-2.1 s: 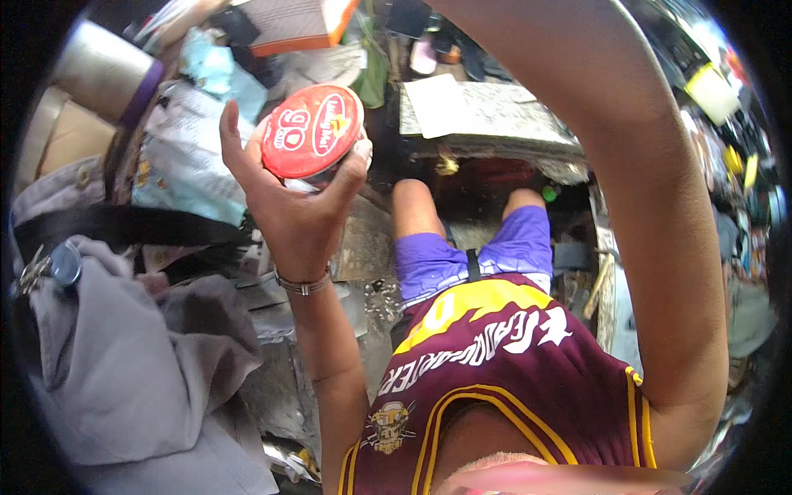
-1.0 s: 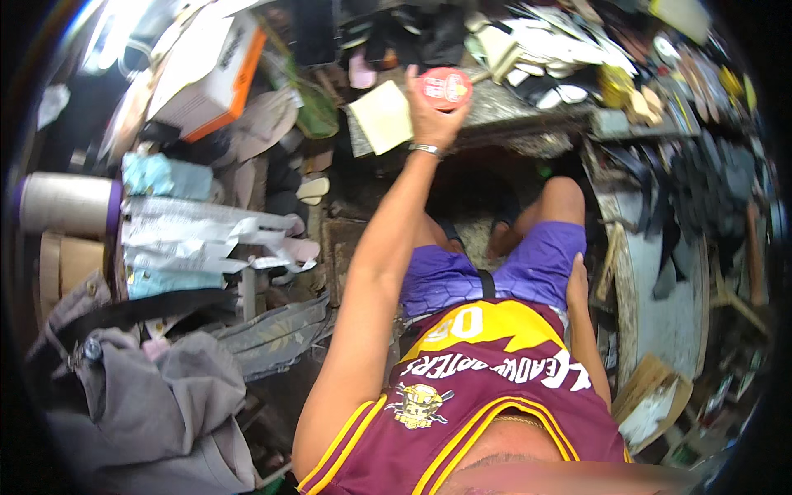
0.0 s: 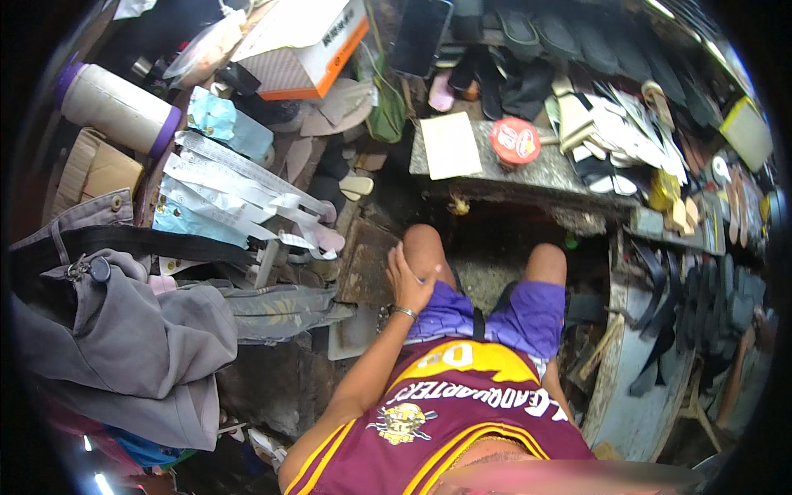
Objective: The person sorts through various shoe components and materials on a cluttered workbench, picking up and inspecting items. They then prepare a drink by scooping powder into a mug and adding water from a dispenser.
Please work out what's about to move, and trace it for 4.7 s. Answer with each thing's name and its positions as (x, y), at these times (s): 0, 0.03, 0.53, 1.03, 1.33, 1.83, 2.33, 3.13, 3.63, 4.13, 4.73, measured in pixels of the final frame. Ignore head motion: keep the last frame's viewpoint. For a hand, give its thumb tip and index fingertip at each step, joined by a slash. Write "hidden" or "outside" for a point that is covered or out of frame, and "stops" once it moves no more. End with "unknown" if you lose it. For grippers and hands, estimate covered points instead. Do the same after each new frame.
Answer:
left hand: (439, 266)/(399, 241) (440, 267)/(401, 240) (440, 261)/(412, 228) (431, 248)/(409, 233) (388, 252)/(371, 240) outside unknown
right hand: (559, 341)/(541, 342) (556, 341)/(534, 342) (544, 269)/(563, 277) (554, 275)/(567, 259) (575, 252)/(572, 233) (681, 120)/(633, 118) unknown

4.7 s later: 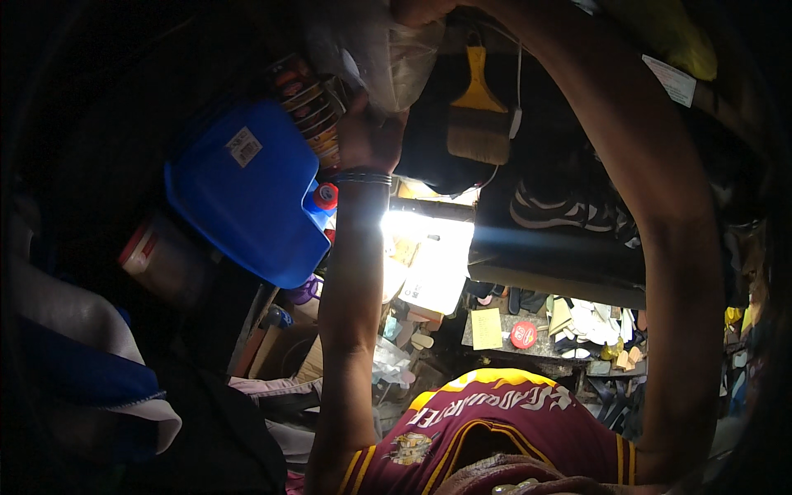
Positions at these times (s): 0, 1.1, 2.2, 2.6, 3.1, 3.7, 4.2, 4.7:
metal spoon: hidden hidden (566, 64) (570, 162) (487, 378) (520, 385) (537, 369) (536, 361)
translucent plastic utensil bag: (374, 52) (374, 53) (387, 46) (399, 115) hidden hidden hidden hidden
left hand: (393, 91)/(389, 79) (389, 92)/(391, 73) (412, 115)/(384, 96) (404, 163)/(394, 145) (503, 390)/(508, 375) (531, 400)/(530, 385) (351, 245)/(351, 250) (332, 238)/(338, 237)
right hand: (403, 20)/(403, 11) (418, 13)/(419, 2) (633, 101)/(628, 96) (636, 210)/(634, 190) (529, 376)/(525, 370) (525, 404)/(513, 407) (537, 383)/(534, 383) (537, 374)/(535, 373)

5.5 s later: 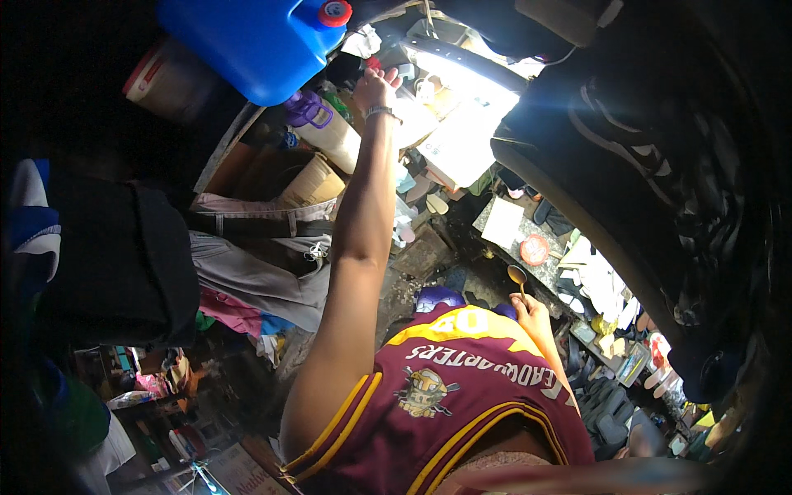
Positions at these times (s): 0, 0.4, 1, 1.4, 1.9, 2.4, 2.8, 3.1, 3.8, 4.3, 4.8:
metal spoon: (520, 283) (521, 297) (514, 325) (515, 321) (507, 315) (473, 308) (471, 316) (427, 328) (209, 368) (173, 289) (182, 241)
black mug: hidden (370, 115) (461, 279) (453, 299) (443, 306) (383, 331) (352, 362) (334, 372) (246, 345) (199, 323) (181, 241)
left hand: (365, 68)/(376, 68) (394, 131)/(406, 128) (451, 295)/(450, 300) (440, 309)/(442, 318) (429, 319)/(430, 327) (379, 349)/(388, 354) (354, 374)/(368, 377) (337, 385)/(351, 385) (247, 357)/(255, 355) (201, 336)/(204, 333) (176, 251)/(182, 253)
right hand: (515, 301)/(514, 297) (518, 315)/(516, 311) (510, 342)/(511, 339) (513, 338)/(516, 332) (507, 335)/(509, 329) (481, 326)/(482, 317) (479, 331)/(481, 318) (438, 344)/(440, 330) (211, 377)/(214, 366) (172, 308)/(181, 295) (177, 253)/(184, 250)

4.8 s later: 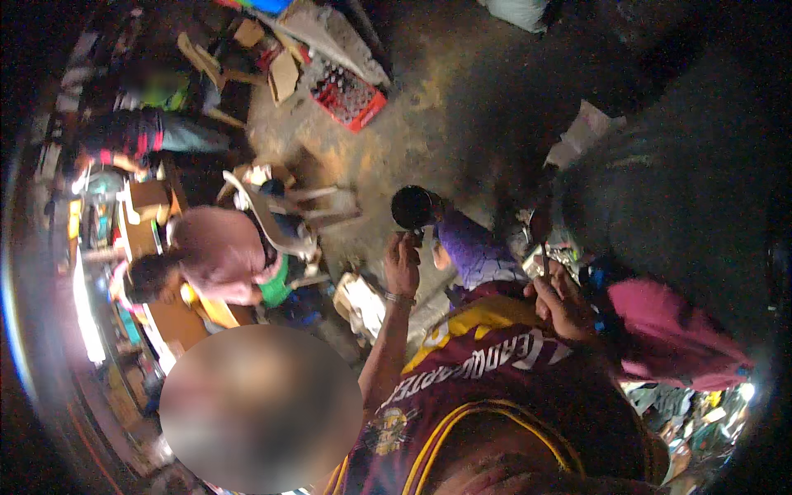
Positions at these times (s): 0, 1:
metal spoon: (543, 245) outside
black mug: (415, 208) outside
left hand: (400, 233)/(414, 236) outside
right hand: (538, 279)/(533, 264) outside

